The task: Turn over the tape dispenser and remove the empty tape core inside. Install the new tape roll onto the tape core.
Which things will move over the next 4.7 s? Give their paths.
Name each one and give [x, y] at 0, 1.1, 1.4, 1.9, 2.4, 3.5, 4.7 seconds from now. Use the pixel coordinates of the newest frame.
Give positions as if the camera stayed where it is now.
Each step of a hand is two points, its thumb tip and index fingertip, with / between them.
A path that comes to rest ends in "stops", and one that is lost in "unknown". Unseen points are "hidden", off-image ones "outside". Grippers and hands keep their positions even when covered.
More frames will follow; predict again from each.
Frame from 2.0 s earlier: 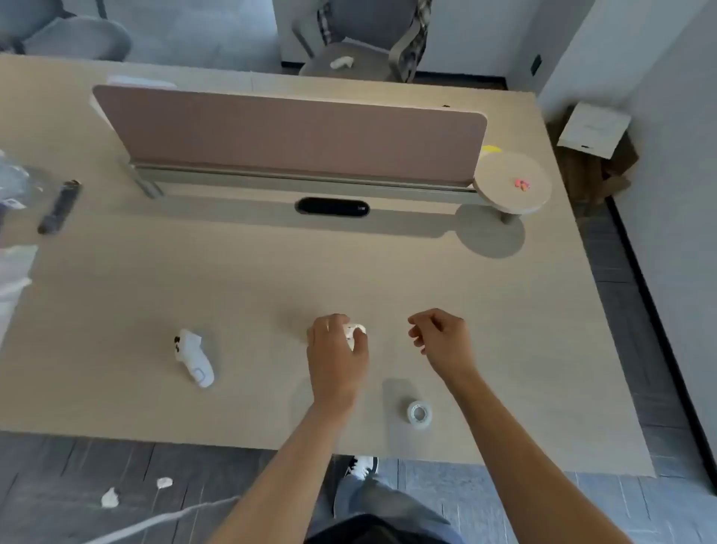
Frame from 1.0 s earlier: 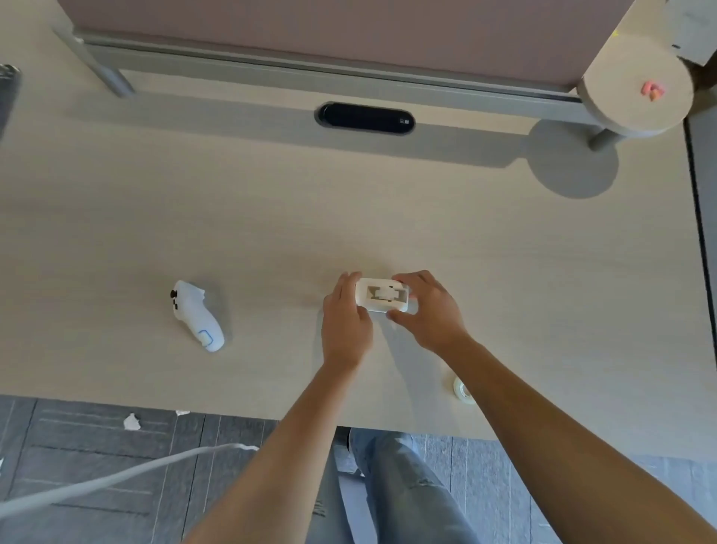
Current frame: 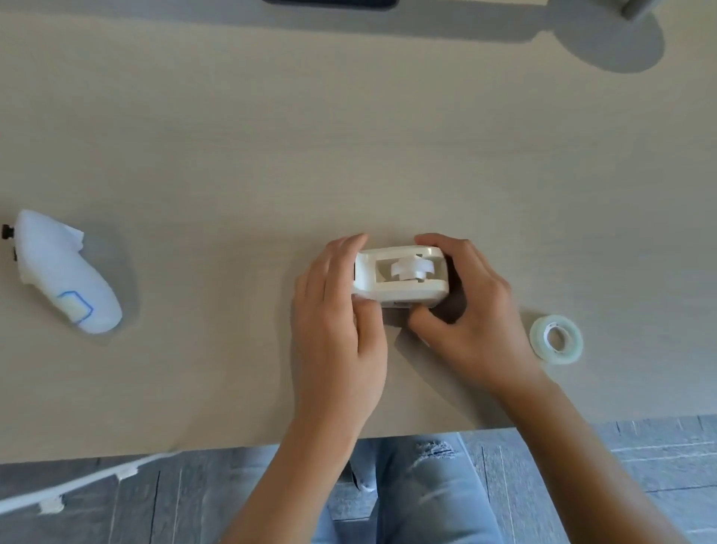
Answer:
white tape dispenser: [394, 277] [411, 367] [408, 365] [382, 348] stops
small square plastic tape hub: [412, 268] [420, 270] [435, 260] [445, 243] [506, 284] [507, 314] [658, 312]
empty white tape ring: [412, 267] [419, 280] [436, 275] [447, 267] [520, 325] [520, 382] [658, 375]
left hand: [351, 301]/[358, 241] [417, 373]/[387, 305] [412, 373]/[396, 323] [406, 369]/[383, 313] [518, 391]/[544, 384] [523, 413]/[535, 415] [642, 344]/[645, 352]
right hand: [419, 312]/[418, 245] [434, 348]/[429, 330] [451, 334]/[448, 338] [481, 319]/[469, 317] [586, 383]/[563, 373] [560, 431]/[564, 404] outside

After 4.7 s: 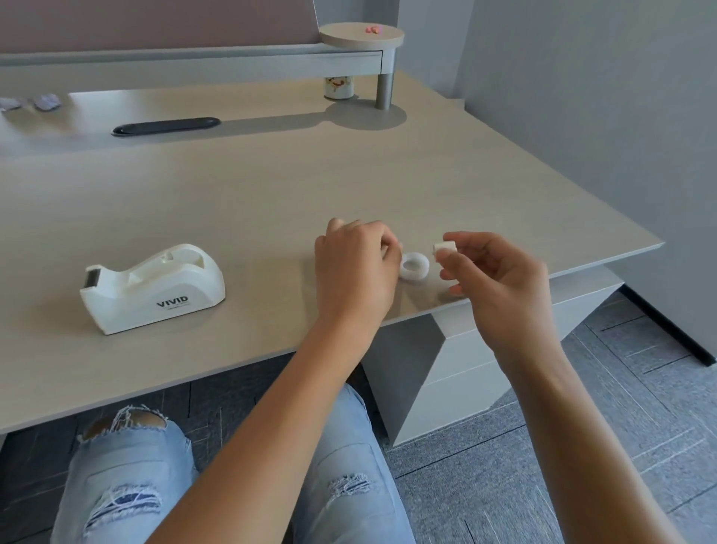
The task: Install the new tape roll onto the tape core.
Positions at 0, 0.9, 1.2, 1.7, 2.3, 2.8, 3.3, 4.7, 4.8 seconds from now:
small square plastic tape hub: [445, 249] [388, 254] [367, 264] [315, 268] [298, 266] [291, 277] [281, 273] [276, 280] [274, 281]
clear tape roll: hidden [332, 302] [288, 308] [288, 266] [275, 270] [274, 273] [266, 270] [256, 277] [256, 278]
left hand: [386, 244]/[395, 251] [339, 355]/[329, 307] [285, 313]/[284, 315] [279, 278]/[288, 271] [273, 285]/[280, 272] [278, 290]/[278, 279] [267, 285]/[269, 272] [273, 291]/[271, 270] [277, 294]/[274, 272]
right hand: [446, 252]/[446, 240] [390, 256]/[391, 242] [369, 269]/[368, 251] [316, 286]/[319, 256] [307, 280]/[302, 250] [301, 299]/[303, 269] [293, 291]/[295, 274] [298, 273]/[279, 267] [296, 273]/[276, 269]

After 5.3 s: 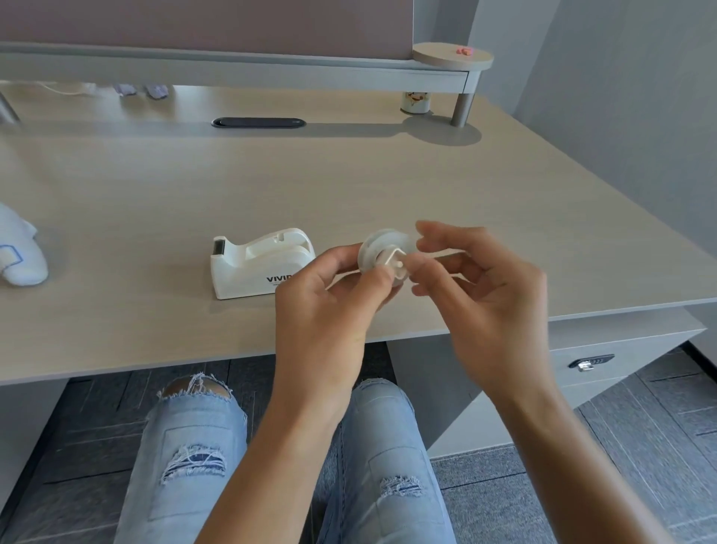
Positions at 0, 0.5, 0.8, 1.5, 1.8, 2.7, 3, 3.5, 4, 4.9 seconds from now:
small square plastic tape hub: [393, 261] [395, 261] [401, 255] [397, 266] [394, 269] [375, 272] [360, 270] [264, 276] [233, 279] [269, 222]
clear tape roll: [385, 256] [382, 257] [386, 255] [385, 270] [385, 272] [372, 269] [358, 268] [263, 275] [232, 278] [269, 218]
left hand: [395, 267]/[396, 257] [388, 271]/[390, 254] [364, 259]/[390, 254] [363, 258]/[392, 266] [364, 255]/[397, 269] [370, 280]/[370, 262] [355, 272]/[353, 257] [254, 280]/[254, 262] [215, 288]/[226, 270] [237, 221]/[240, 208]
right hand: [413, 259]/[421, 235] [406, 274]/[408, 246] [408, 265]/[408, 238] [414, 267]/[405, 247] [408, 271]/[400, 250] [395, 278]/[383, 268] [377, 275]/[370, 266] [284, 277]/[279, 269] [243, 278]/[245, 276] [276, 227]/[284, 213]

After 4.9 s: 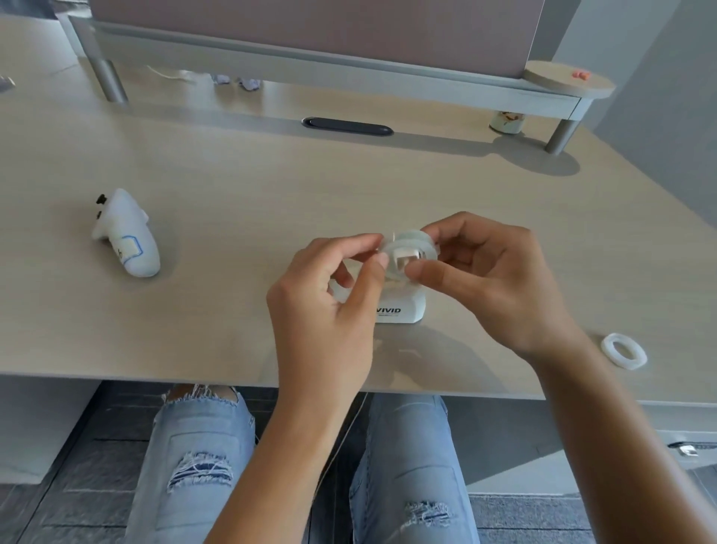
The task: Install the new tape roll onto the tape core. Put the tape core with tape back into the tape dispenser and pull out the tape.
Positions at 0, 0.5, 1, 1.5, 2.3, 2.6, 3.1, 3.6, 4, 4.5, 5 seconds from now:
small square plastic tape hub: [407, 260] [404, 265] [399, 273] [392, 276] hidden hidden hidden hidden hidden hidden hidden
clear tape roll: [407, 256] [408, 260] [400, 268] [393, 270] [386, 273] [385, 273] [385, 271] [393, 267] [402, 266] [405, 269] [395, 270]
left hand: [374, 254]/[377, 240] [345, 294]/[332, 245] [344, 296]/[332, 249] [344, 297]/[333, 249] [344, 295]/[331, 249] [342, 297]/[335, 249] [367, 277]/[364, 266] [377, 257]/[391, 262] [395, 249]/[391, 264] [393, 254]/[389, 260] [370, 262]/[390, 280]
right hand: [417, 268]/[419, 251] [406, 265]/[405, 253] [402, 273]/[399, 260] [397, 269]/[392, 258] [393, 271]/[386, 267] [386, 271]/[389, 264] [402, 274]/[402, 263] [393, 270]/[408, 266] [395, 274]/[404, 261] stops

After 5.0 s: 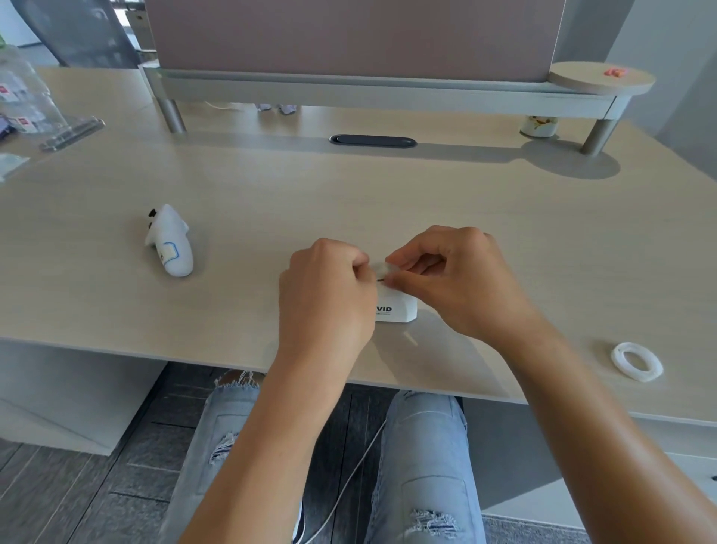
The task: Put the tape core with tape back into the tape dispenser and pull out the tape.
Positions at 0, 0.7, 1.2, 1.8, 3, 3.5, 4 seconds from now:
clear tape roll: [383, 271] [392, 269] [386, 270] [378, 270] [366, 272] stops
left hand: [357, 263]/[376, 279] [371, 258]/[381, 268] [367, 253]/[365, 263] [348, 244]/[354, 258] [288, 254]/[307, 262] [293, 261]/[307, 253] [276, 259]/[287, 261]
right hand: [388, 276]/[394, 261] [391, 274]/[393, 261] [389, 270]/[391, 262] [379, 273]/[380, 265] [358, 273]/[371, 266] stops

